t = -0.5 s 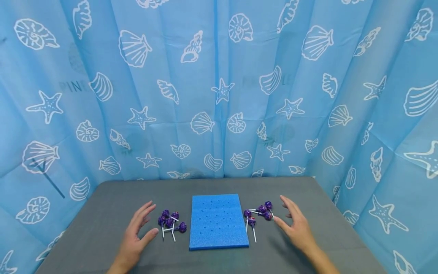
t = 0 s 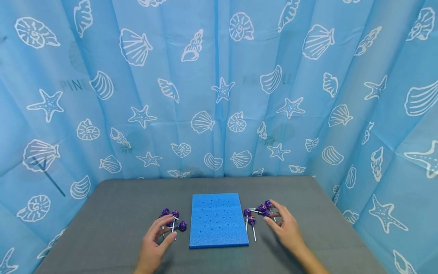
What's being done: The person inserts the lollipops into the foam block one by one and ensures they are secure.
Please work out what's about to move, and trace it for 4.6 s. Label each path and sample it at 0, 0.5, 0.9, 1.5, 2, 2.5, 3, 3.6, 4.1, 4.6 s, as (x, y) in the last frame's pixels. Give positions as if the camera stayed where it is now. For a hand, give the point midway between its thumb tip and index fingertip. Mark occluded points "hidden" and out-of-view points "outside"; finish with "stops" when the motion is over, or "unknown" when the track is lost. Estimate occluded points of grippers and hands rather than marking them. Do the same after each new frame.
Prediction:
purple-wrapped lollipop: (252, 222) (252, 222) (252, 222) (253, 221) (252, 220) (252, 212) (245, 199) (240, 187) (235, 184) (232, 186)
left hand: (179, 224) (190, 227) (198, 229) (201, 231) (200, 233) stops
right hand: (271, 209) (261, 212) (257, 215) (254, 216) (253, 217) (254, 211) (248, 197) (243, 185) (239, 182) (235, 185)

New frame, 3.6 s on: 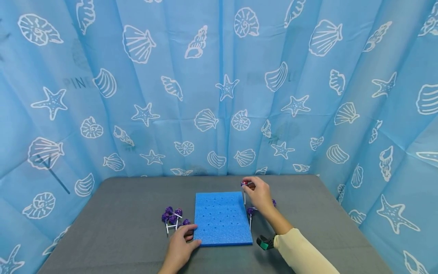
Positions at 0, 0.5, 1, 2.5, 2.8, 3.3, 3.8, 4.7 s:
purple-wrapped lollipop: (244, 186) (239, 183) (236, 185) (233, 191) stops
right hand: (247, 184) (242, 181) (239, 184) (236, 190) (236, 189) (237, 189) (244, 189) (266, 198)

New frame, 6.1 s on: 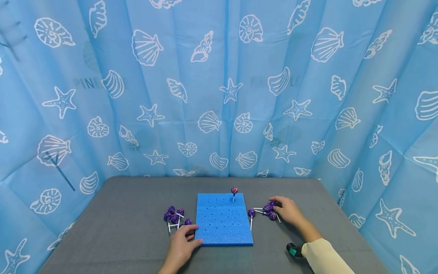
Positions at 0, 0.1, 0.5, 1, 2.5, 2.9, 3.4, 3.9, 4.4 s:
purple-wrapped lollipop: (273, 205) (273, 205) (273, 204) (272, 198) (254, 184) (248, 187) (245, 190) (243, 193) (242, 194)
right hand: (276, 204) (276, 204) (275, 204) (275, 196) (257, 182) (252, 185) (249, 189) (247, 191) (246, 193)

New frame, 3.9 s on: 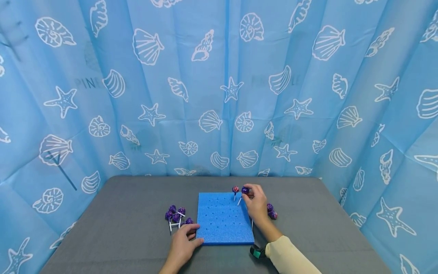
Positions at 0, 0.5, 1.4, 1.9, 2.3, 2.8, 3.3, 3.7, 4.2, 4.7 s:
purple-wrapped lollipop: (244, 192) (243, 193) (239, 196) stops
right hand: (248, 191) (247, 192) (243, 195) (243, 195) (245, 195) (252, 196) (259, 199) (264, 199) (270, 203) (273, 205)

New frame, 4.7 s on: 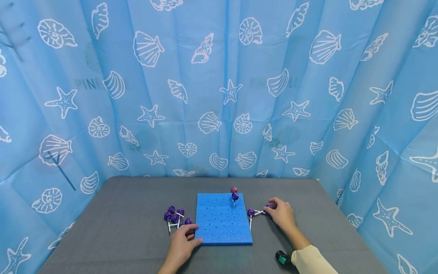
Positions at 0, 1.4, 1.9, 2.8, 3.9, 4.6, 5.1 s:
purple-wrapped lollipop: (270, 206) (267, 200) (263, 197) (251, 198) (244, 201) (239, 202) (237, 203)
right hand: (271, 206) (271, 198) (266, 196) (255, 197) (248, 200) (242, 202) (241, 203)

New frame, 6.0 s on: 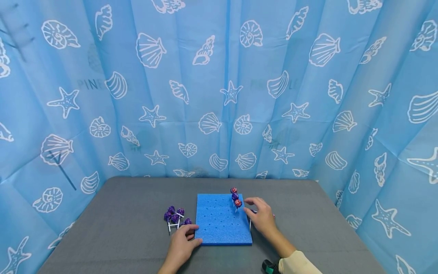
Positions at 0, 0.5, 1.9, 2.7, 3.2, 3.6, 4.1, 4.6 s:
purple-wrapped lollipop: (274, 216) hidden (269, 215) (270, 209) (266, 205) (261, 205) (254, 209) (249, 212)
right hand: (248, 205) (255, 210) (272, 214) (273, 210) (270, 206) (265, 207) (257, 210) (252, 212)

